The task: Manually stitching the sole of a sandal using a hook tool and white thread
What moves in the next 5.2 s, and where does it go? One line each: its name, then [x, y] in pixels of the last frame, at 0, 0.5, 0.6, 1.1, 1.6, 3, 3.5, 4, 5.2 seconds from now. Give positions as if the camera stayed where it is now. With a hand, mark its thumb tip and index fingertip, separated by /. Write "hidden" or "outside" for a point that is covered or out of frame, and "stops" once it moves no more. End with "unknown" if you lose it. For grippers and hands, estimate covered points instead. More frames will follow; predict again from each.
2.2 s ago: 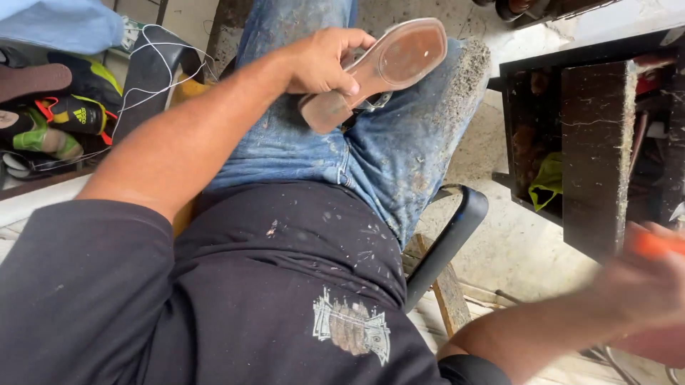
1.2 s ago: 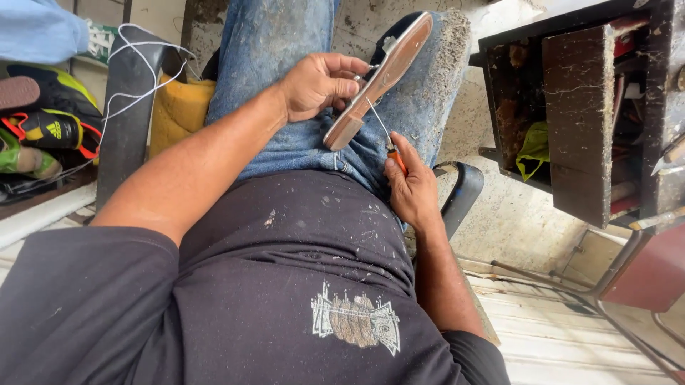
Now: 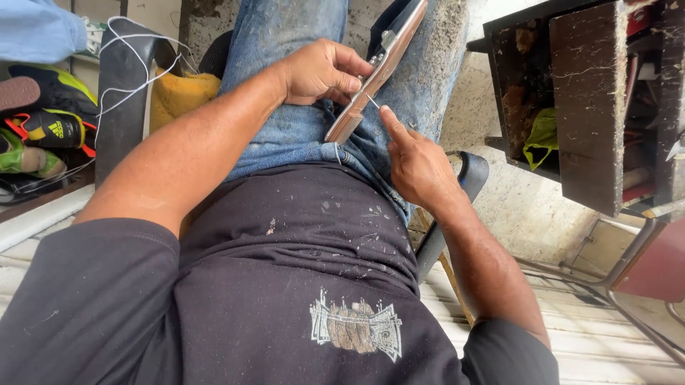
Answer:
studded sandal with brown sole: [378, 73] [376, 70] [377, 70] [384, 76] [385, 73] [356, 97] [356, 97] [356, 97] [391, 18]
orange-handled hook tool: [377, 106] [376, 104] [376, 104] [480, 39] [449, 123] hidden hidden outside [504, 171]
left hand: [359, 85]/[373, 73] [359, 85]/[373, 72] [359, 85]/[373, 73] [366, 89]/[377, 79] [365, 89]/[377, 78] [356, 41]/[370, 26] unknown
right hand: [393, 141]/[383, 105] [392, 143]/[383, 106] [392, 143]/[383, 106] [482, 48]/[481, 1] [444, 131]/[423, 105] [662, 185]/[672, 137] unknown

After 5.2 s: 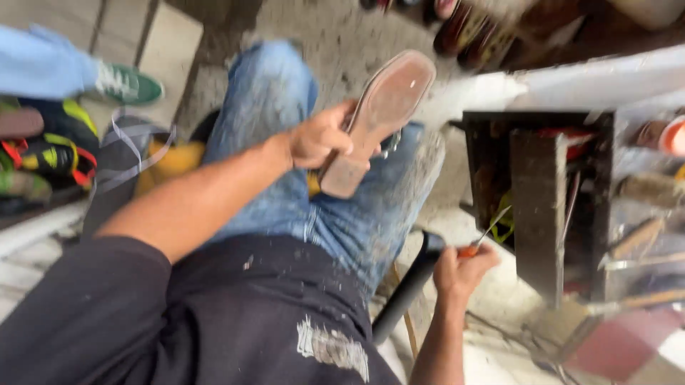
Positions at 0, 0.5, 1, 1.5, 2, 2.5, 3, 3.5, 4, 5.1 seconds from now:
studded sandal with brown sole: [377, 121] [364, 147] [369, 149] [369, 153] [366, 148] [372, 156] [377, 151] stops
orange-handled hook tool: [475, 246] [375, 220] [371, 213] [384, 214] [387, 175] [401, 189] [410, 187] [414, 182] [414, 176] [414, 163]
left hand: [350, 154]/[377, 110] [345, 162]/[370, 141] [347, 155]/[363, 143] [345, 160]/[369, 111] [357, 122]/[375, 106] [368, 136]/[388, 128] [373, 145]/[398, 123] [376, 147]/[416, 115] [378, 144]/[418, 111] [380, 144]/[416, 105]
right hand: [450, 244]/[472, 240] [371, 235]/[378, 213] [368, 227]/[374, 205] [379, 225]/[384, 202] [387, 192]/[393, 168] [403, 206]/[406, 180] [414, 203]/[412, 178] [420, 198]/[416, 174] [422, 194]/[417, 170] [420, 184]/[413, 157]

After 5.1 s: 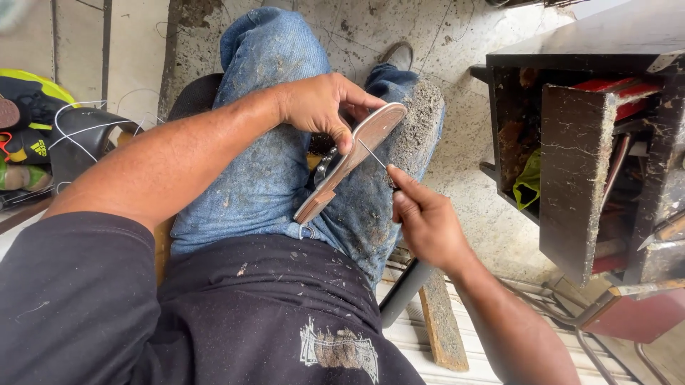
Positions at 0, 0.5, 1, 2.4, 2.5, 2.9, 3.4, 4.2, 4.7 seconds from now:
studded sandal with brown sole: [350, 159] [348, 160] [350, 162] [351, 155] [351, 159] [352, 159] [354, 164] [357, 161] [371, 165]
orange-handled hook tool: [390, 175] [383, 166] [383, 164] [380, 152] [379, 154] [376, 150] [394, 173] [395, 204] [417, 168]
left hand: [351, 155]/[393, 105] [347, 155]/[390, 113] [348, 155]/[390, 111] [353, 156]/[390, 121] [353, 158]/[389, 123] [353, 157]/[390, 122] [356, 183]/[359, 142] [370, 187]/[372, 164] [391, 193]/[394, 167]
right hand: [397, 199]/[389, 168] [395, 197]/[390, 166] [400, 194]/[388, 163] [398, 186]/[386, 153] [404, 191]/[384, 154] [393, 185]/[382, 151] [396, 193]/[394, 163] [396, 210]/[395, 174] [419, 198]/[421, 178]

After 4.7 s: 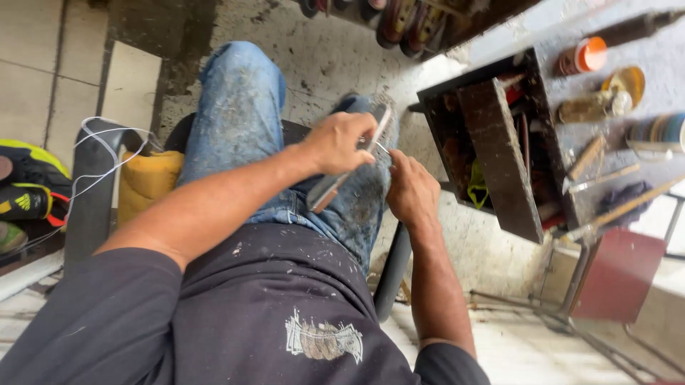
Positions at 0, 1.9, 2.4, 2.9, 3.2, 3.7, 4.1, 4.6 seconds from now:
studded sandal with brown sole: [348, 166] [363, 164] [363, 164] [363, 164] [363, 164] [363, 164] [363, 160] [346, 159]
orange-handled hook tool: [385, 151] [393, 179] [393, 179] [393, 179] [393, 179] [393, 179] [398, 173] [382, 177]
white thread: [105, 158] hidden [158, 84] [200, 184] [210, 183] [229, 168] [238, 169] [230, 167]
right hand: [391, 170]/[390, 154] outside [193, 159]/[180, 162] [296, 239]/[301, 239] [319, 225]/[327, 234] [345, 209]/[345, 221] [388, 166]/[389, 157] [367, 161]/[365, 160]

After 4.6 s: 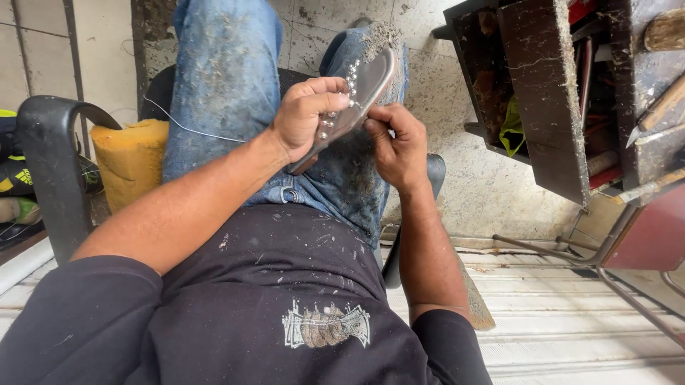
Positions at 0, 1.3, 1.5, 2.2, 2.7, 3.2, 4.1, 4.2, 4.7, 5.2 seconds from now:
studded sandal with brown sole: [348, 107] [340, 96] [347, 100] [342, 100] [347, 102] [338, 107] [322, 79] [301, 99] [306, 77] [308, 111]
orange-handled hook tool: [390, 130] [358, 118] [362, 120] [361, 121] [361, 122] [364, 113] [368, 99] [369, 116] [371, 204] [363, 174]
white thread: [203, 133] [191, 127] [198, 130] [187, 129] [201, 131] [200, 132] [194, 113] [181, 130] [190, 121] [190, 121]
left hand: [356, 106]/[361, 88] [313, 121]/[337, 97] [327, 135]/[345, 99] [319, 126]/[337, 102] [317, 130]/[349, 94] [331, 140]/[331, 106] [311, 102]/[302, 83] [306, 98]/[305, 59] [305, 137]/[308, 94] [287, 171]/[303, 145]
right hand: [368, 115]/[366, 113] [359, 110]/[351, 118] [362, 115]/[356, 130] [363, 112]/[353, 117] [365, 115]/[355, 124] [359, 111]/[352, 104] [335, 116]/[379, 134] [355, 121]/[391, 143] [380, 154]/[391, 169] [366, 122]/[367, 109]

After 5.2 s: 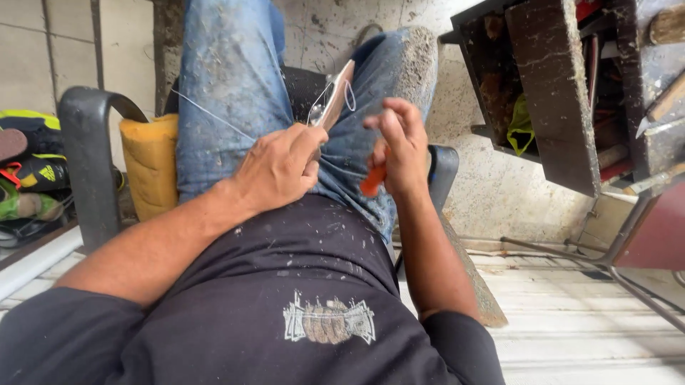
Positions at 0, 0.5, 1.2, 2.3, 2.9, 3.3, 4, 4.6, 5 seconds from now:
studded sandal with brown sole: [330, 107] [376, 124] [330, 99] [316, 96] [332, 101] stops
orange-handled hook tool: [380, 169] [412, 147] [512, 171] [402, 149] [366, 168] [369, 139] stops
white thread: [219, 118] [221, 125] [413, 107] [377, 113] stops
left hand: [310, 164]/[326, 138] [336, 176]/[347, 111] [341, 98]/[339, 73] [305, 99]/[295, 20] [333, 93]/[339, 74] [327, 87]/[339, 66] stops
right hand: [386, 115]/[385, 105] [408, 114]/[414, 104] [530, 144]/[538, 134] [392, 91]/[401, 73] [365, 192]/[370, 161] [369, 163]/[375, 137] stops

